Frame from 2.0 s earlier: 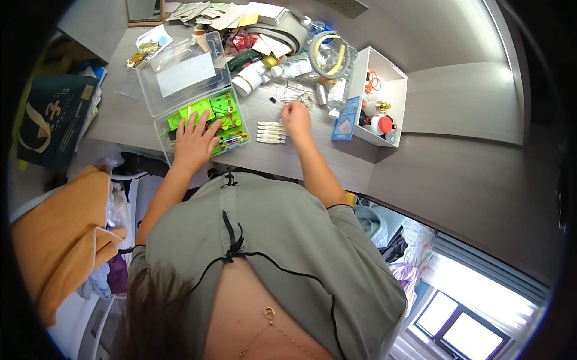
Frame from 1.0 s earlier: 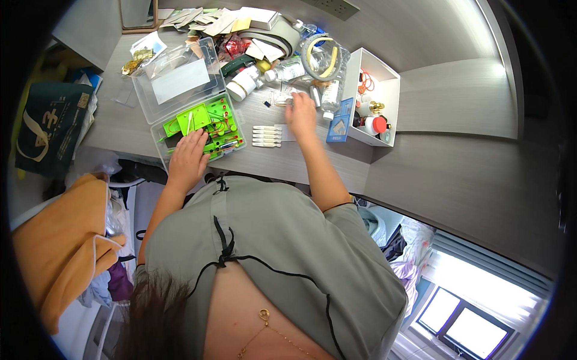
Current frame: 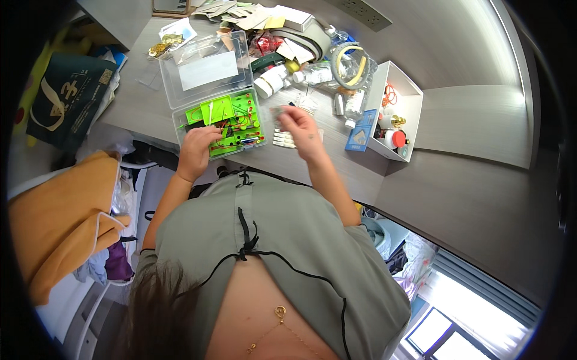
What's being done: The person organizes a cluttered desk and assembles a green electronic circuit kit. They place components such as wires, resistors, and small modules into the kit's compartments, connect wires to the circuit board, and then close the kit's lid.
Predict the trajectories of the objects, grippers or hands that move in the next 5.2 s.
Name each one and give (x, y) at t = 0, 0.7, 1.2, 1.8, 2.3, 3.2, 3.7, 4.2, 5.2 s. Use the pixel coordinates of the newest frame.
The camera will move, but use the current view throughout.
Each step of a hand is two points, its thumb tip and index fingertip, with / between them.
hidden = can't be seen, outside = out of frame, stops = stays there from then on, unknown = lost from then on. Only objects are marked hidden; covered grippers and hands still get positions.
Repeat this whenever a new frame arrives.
clear packet of small metal parts: (278, 114) (212, 134) (212, 133) (212, 133) (212, 133) (212, 133) (212, 133) (212, 133) hidden
thin metal rod: (307, 90) (307, 90) (307, 90) (307, 90) (307, 90) (307, 90) (310, 92) (302, 106) (302, 106)
left hand: (207, 144)/(218, 135) (234, 155)/(232, 136) (224, 149)/(226, 136) (198, 145)/(192, 127) (199, 144)/(195, 121) (197, 144)/(195, 122) (197, 144)/(195, 122) (197, 144)/(195, 123) (223, 141)/(220, 132)
right hand: (282, 116)/(279, 109) (303, 114)/(303, 108) (293, 106)/(292, 105) (274, 106)/(274, 96) (274, 116)/(274, 110) (313, 103)/(314, 103) (310, 101)/(315, 102) (322, 90)/(321, 92) (273, 117)/(275, 114)

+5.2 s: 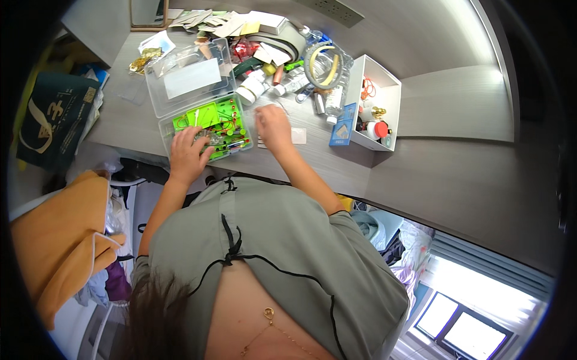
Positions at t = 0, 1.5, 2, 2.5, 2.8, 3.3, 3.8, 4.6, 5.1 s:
silver metal cylinder: (319, 103) (371, 95) (380, 99) (388, 102) (382, 97) stops
small blue and silver tool: (304, 94) (304, 94) (304, 94) (304, 94) (304, 94) (312, 100) (362, 124) stops
small clear plastic bag: hidden (319, 104) (319, 104) (319, 104) (319, 104) (319, 104) (319, 104) (309, 98) (300, 94)
left hand: (209, 148)/(206, 140) (199, 149)/(195, 132) stops
right hand: (256, 120)/(259, 117) (361, 94)/(374, 87) (381, 110)/(382, 107) (394, 100)/(397, 96) (307, 112)/(310, 102) (310, 110)/(315, 104) (364, 131)/(367, 129) (309, 98)/(311, 97) (306, 94)/(305, 92)

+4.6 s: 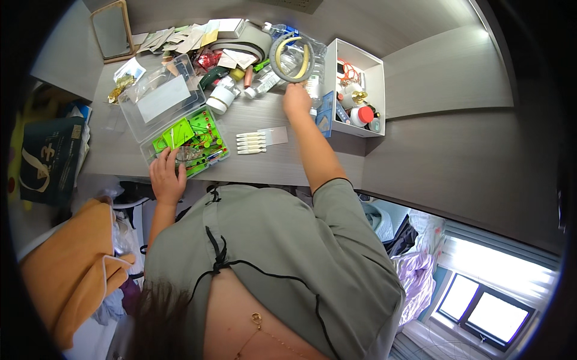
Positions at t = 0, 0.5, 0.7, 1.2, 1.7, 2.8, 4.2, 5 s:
gray headband: (292, 58) (292, 58) (292, 58) (292, 58) (306, 63) (308, 123) stops
small green circuit module: (261, 65) (261, 65) (261, 65) (261, 65) hidden (160, 146) hidden hidden
small clear plastic bag: (280, 95) (268, 93) (191, 126) hidden hidden hidden hidden hidden
left hand: (181, 165)/(175, 150) (183, 164)/(176, 149) (175, 164)/(163, 148) (200, 161)/(197, 144) (202, 159)/(200, 140) (142, 169)/(130, 158) (121, 148)/(139, 143) (181, 178)/(171, 144)
right hand: (287, 94)/(289, 93) (275, 92)/(273, 90) (207, 141)/(205, 135) (230, 95)/(230, 91) (256, 77)/(261, 74) (172, 159)/(168, 145) (227, 156)/(227, 135) (215, 159)/(221, 136)

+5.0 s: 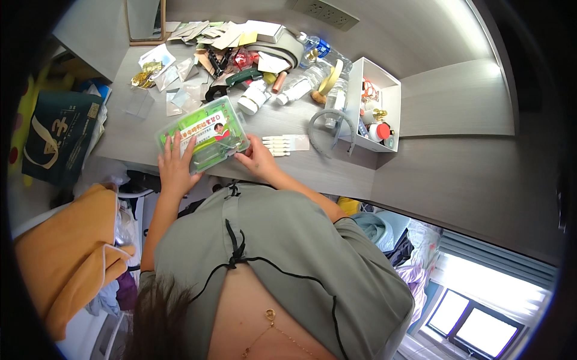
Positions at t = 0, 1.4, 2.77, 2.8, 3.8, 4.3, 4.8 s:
clear plastic case with green circuit kit: (204, 137) (204, 131) (193, 131) stops
right hand: (237, 157)/(245, 135) (239, 145)/(237, 144) (240, 147)/(223, 126) (239, 147)/(223, 126) (233, 143)/(223, 128) stops

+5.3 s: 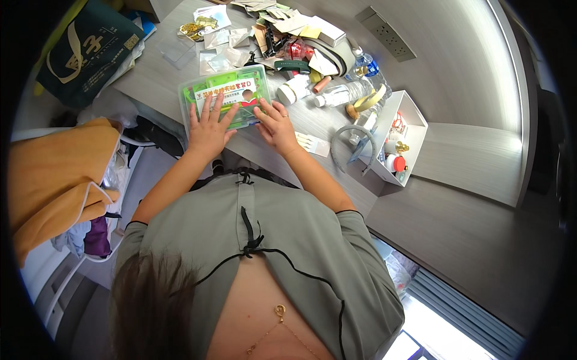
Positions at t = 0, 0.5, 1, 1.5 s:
clear plastic case with green circuit kit: (225, 100) (224, 100) (210, 95) (205, 83)
left hand: (233, 132)/(237, 105) (194, 115)/(191, 108) (162, 122)/(157, 100) (105, 126)/(109, 80)
right hand: (258, 127)/(255, 109) (255, 116)/(270, 98) (248, 132)/(270, 96) (277, 129)/(287, 107)

